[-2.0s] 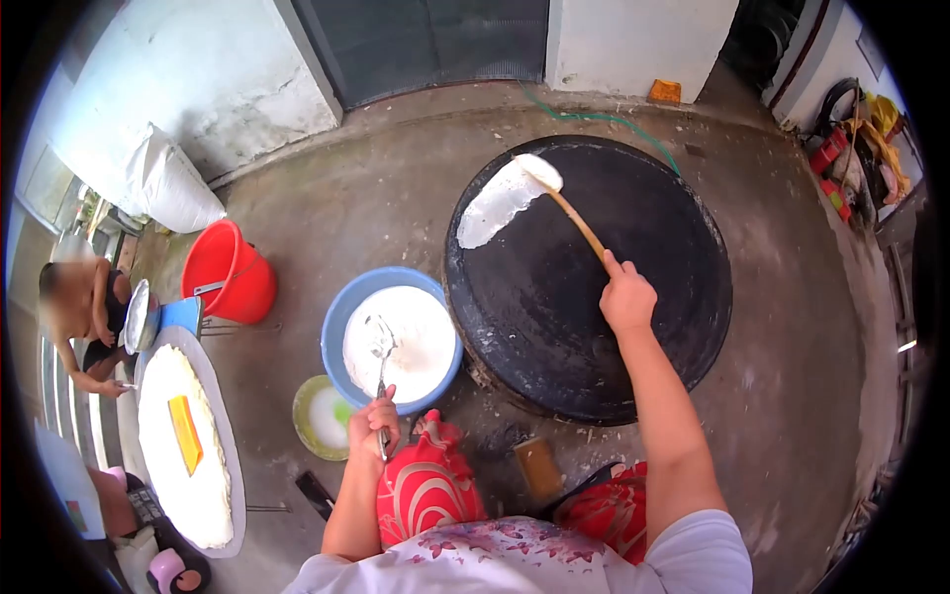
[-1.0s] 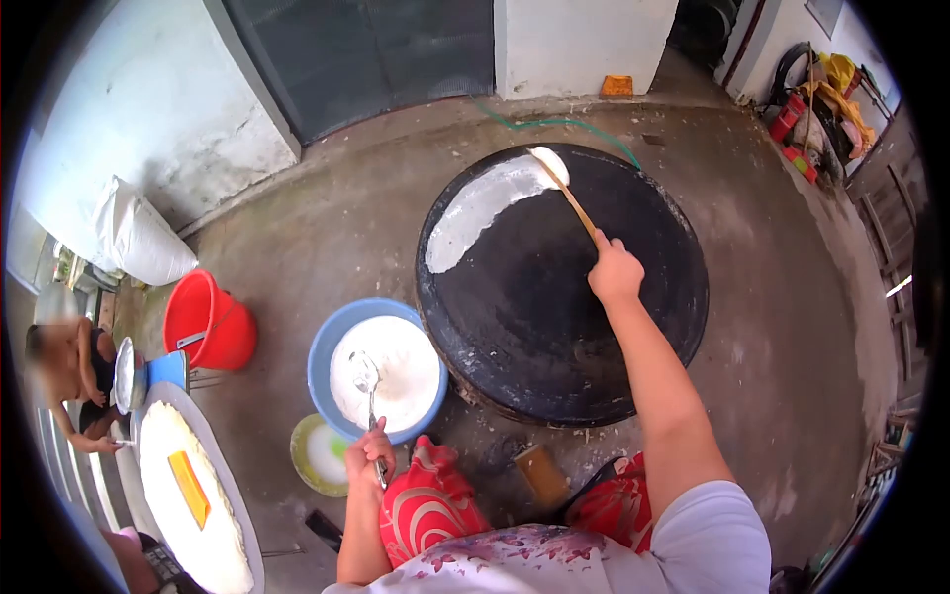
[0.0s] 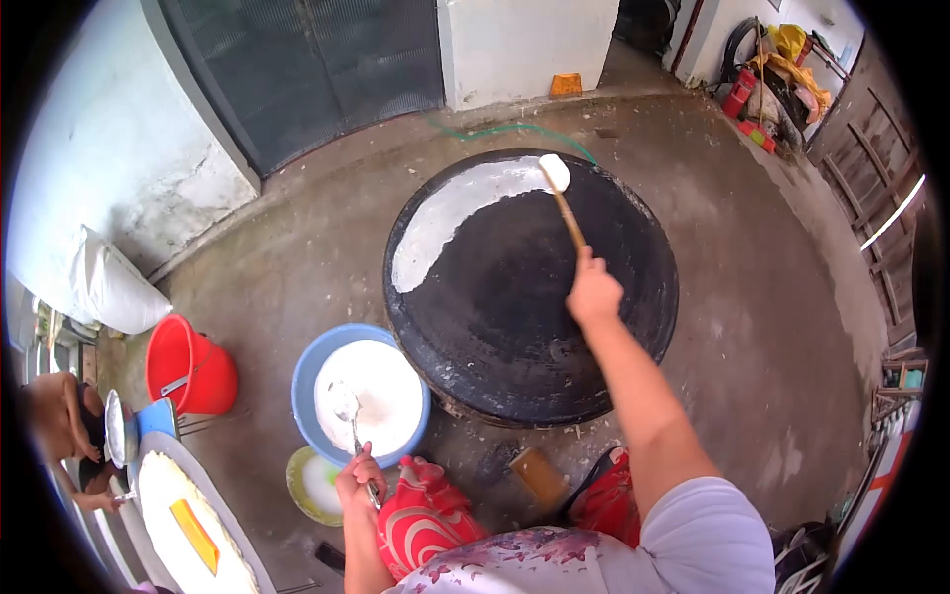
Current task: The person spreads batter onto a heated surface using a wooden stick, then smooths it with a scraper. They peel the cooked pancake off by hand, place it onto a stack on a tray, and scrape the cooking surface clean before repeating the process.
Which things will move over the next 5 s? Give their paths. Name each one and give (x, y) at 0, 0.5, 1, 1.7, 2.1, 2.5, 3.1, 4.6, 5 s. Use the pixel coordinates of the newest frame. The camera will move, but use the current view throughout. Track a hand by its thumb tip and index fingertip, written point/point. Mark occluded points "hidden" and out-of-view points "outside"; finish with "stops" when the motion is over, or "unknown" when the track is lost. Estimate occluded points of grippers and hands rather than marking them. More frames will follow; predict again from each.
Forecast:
long flat wooden stick: (568, 218) (594, 232) (573, 223) (656, 245) (627, 247) (620, 255) (566, 261) (531, 296) (515, 303)
metal ladle: (355, 435) (350, 435) (346, 439) (319, 453) (344, 451) (339, 454) (331, 456) (329, 463) (327, 467)
left hand: (356, 456)/(365, 445) (351, 455)/(360, 445) (347, 458)/(356, 448) (322, 477)/(330, 462) (345, 474)/(357, 461) (338, 474)/(354, 462) (333, 477)/(348, 466) stops
right hand: (576, 289)/(586, 254) (593, 301)/(608, 263) (587, 292)/(601, 258) (671, 283)/(667, 269) (652, 281)/(641, 272) (647, 294)/(644, 284) (595, 291)/(592, 280) (567, 325)/(558, 314) (554, 341)/(545, 328)

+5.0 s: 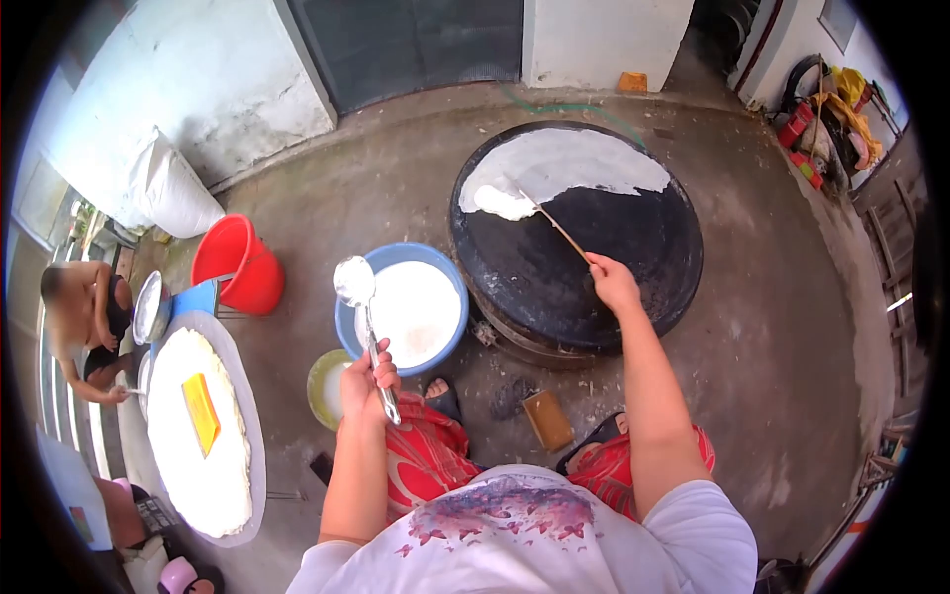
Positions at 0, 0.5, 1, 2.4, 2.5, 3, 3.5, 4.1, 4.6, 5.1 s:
long flat wooden stick: (561, 232) (550, 263) (538, 280) (478, 312) (510, 308) (552, 340) (553, 337) (636, 328) (673, 306) (675, 288)
metal ladle: (370, 336) (369, 343) (363, 347) (360, 351) (362, 352) (368, 350) (376, 348) (388, 344) (402, 336) (416, 328)
left hand: (367, 350)/(385, 342) (365, 356)/(383, 348) (359, 360)/(378, 352) (357, 364)/(374, 357) (358, 363)/(375, 357) (365, 360)/(382, 356) (371, 358)/(390, 353) (384, 354)/(402, 349) (395, 346)/(414, 342) (409, 337)/(428, 332)
right hand: (588, 269)/(582, 259) (587, 301)/(582, 291) (538, 358)/(547, 334) (477, 367)/(497, 327) (489, 362)/(512, 325) (529, 391)/(552, 352) (561, 397)/(574, 357) (631, 385)/(639, 358) (669, 363)/(675, 338) (686, 337)/(686, 314)

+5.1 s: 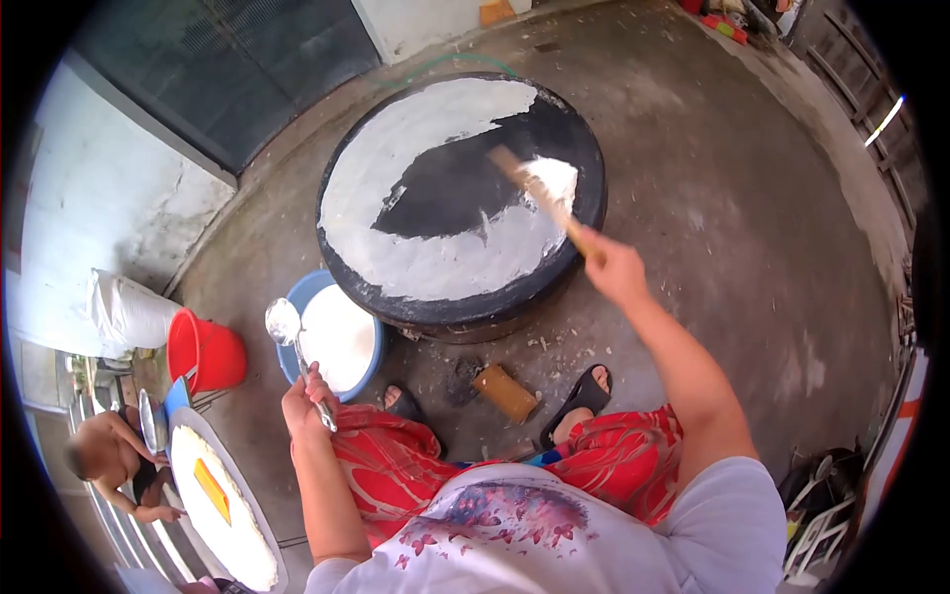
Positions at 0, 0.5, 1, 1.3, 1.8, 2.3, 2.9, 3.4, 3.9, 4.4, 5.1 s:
long flat wooden stick: (560, 215) (567, 208) (598, 149) (542, 97) (543, 149) (572, 163) (476, 183) (461, 196) (415, 244) (413, 273) (480, 227)
metal ladle: (301, 364) (308, 352) (308, 343) (316, 337) (311, 345) (303, 362) (297, 370) stops
left hand: (300, 374)/(313, 364) (306, 366)/(318, 356) (306, 359)/(319, 348) (312, 354)/(325, 343) (308, 362)/(322, 349) (301, 375)/(314, 364) (297, 383)/(309, 370) stops
right hand: (598, 266)/(585, 240) (618, 216)/(602, 195) (634, 177)/(612, 155) (581, 131)/(572, 117) (577, 173)/(569, 169) (583, 195)/(579, 182) (513, 211)/(509, 201) (491, 222)/(485, 213) (470, 287)/(449, 261) (472, 308)/(455, 280) (521, 276)/(520, 246)

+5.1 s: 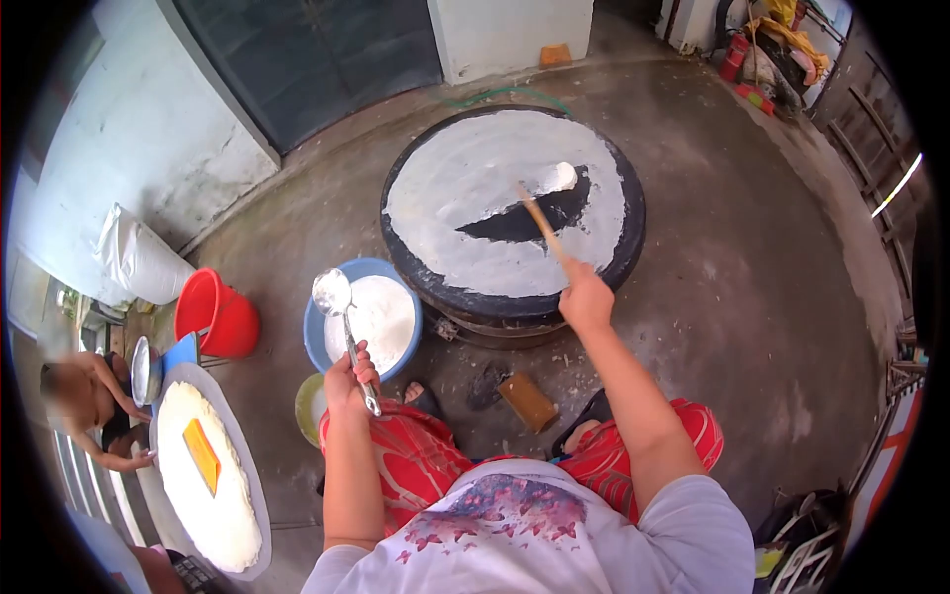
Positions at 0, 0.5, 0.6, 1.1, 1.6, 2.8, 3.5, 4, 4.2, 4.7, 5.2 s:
long flat wooden stick: (549, 236) (624, 229) (617, 223) (585, 236) (582, 246) (564, 268) (621, 265) (604, 278) (620, 282) (574, 306) (529, 309)
metal ladle: (350, 342) (353, 339) (354, 340) (354, 339) (350, 347) (344, 352) (349, 351) (352, 347) (351, 347) (400, 353) (465, 315)
left hand: (347, 351)/(362, 343) (348, 351)/(362, 343) (349, 349)/(362, 342) (351, 352)/(365, 343) (347, 354)/(362, 348) (342, 360)/(357, 353) (344, 357)/(358, 350) (344, 355)/(361, 348) (345, 357)/(364, 350) (387, 373)/(411, 368) (465, 336)/(474, 340)
right hand: (577, 283)/(580, 258) (626, 256)/(627, 242) (631, 250)/(627, 240) (620, 267)/(614, 260) (586, 281)/(583, 270) (580, 321)/(579, 293) (625, 294)/(628, 279) (620, 301)/(619, 289) (617, 312)/(614, 299) (593, 342)/(591, 327) (550, 355)/(547, 334)

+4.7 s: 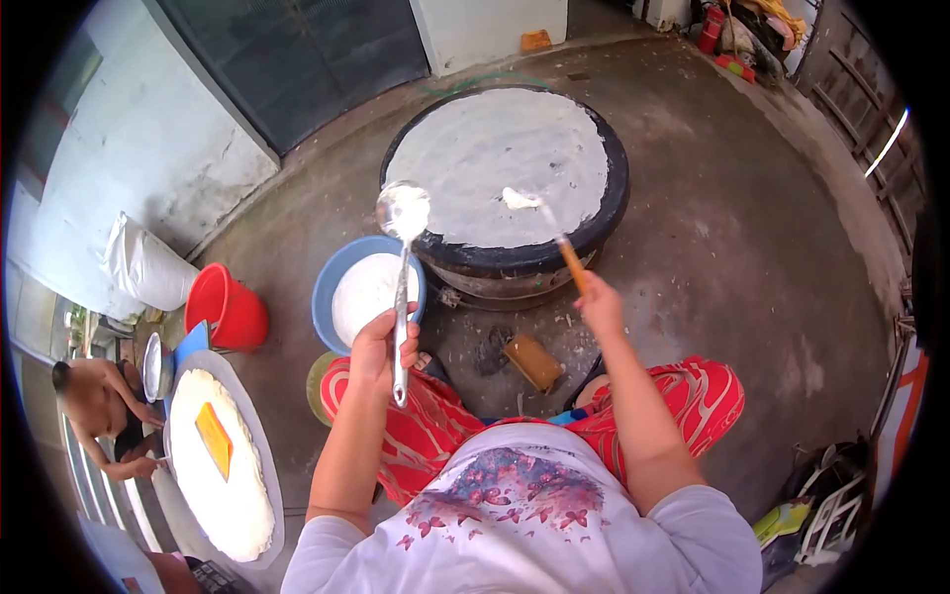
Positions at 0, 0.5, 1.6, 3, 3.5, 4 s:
long flat wooden stick: (567, 252) (524, 256) (535, 256) (599, 259) (585, 251) (547, 239)
metal ladle: (402, 290) (462, 257) (321, 288) (361, 339) (355, 310) (355, 310)
left hand: (391, 311)/(413, 306) (463, 277)/(473, 281) (314, 303)/(333, 298) (344, 354)/(359, 351) (356, 365)/(367, 361) (297, 312)/(295, 304)
right hand: (589, 286)/(586, 272) (548, 299)/(544, 279) (557, 294)/(558, 270) (606, 281)/(605, 264) (599, 284)/(598, 268) (559, 267)/(558, 245)

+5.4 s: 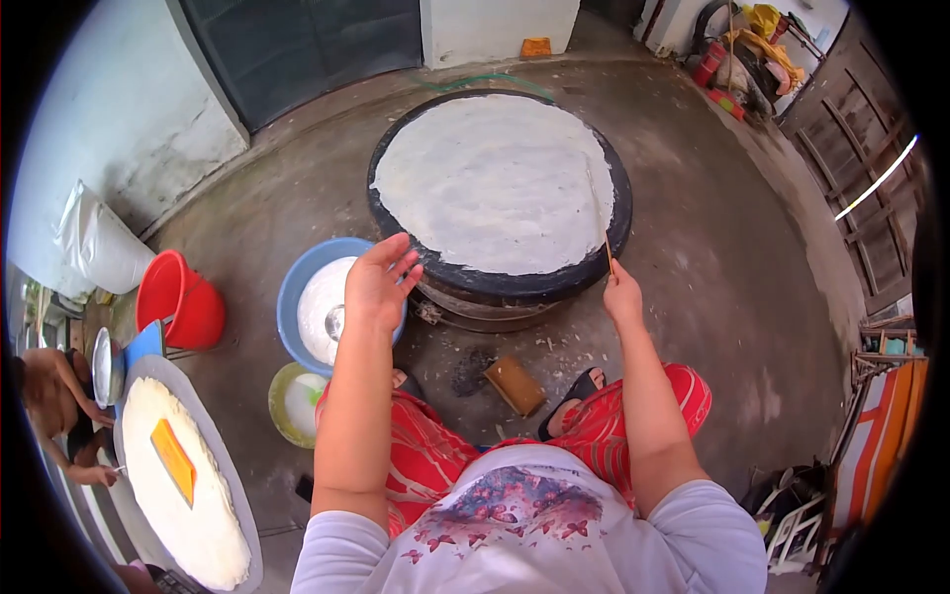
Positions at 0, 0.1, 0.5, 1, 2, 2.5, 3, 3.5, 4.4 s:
long flat wooden stick: (607, 245) (604, 240) (624, 259) (610, 265) (627, 287) (622, 311) (622, 309) (619, 292) (543, 259)
left hand: (392, 243)/(403, 237) (393, 244)/(404, 237) (396, 247)/(408, 240) (400, 247)/(412, 242) (404, 253)/(415, 249) (405, 261)/(417, 255) (392, 267)/(405, 260) (389, 270)/(403, 262) (400, 270)/(411, 263)
right hand: (612, 276)/(611, 261) (612, 276)/(613, 260) (631, 288)/(627, 273) (620, 300)/(619, 283) (640, 330)/(632, 316) (632, 350)/(626, 333) (633, 345)/(627, 329) (631, 324)/(625, 310) (570, 315)/(567, 292)

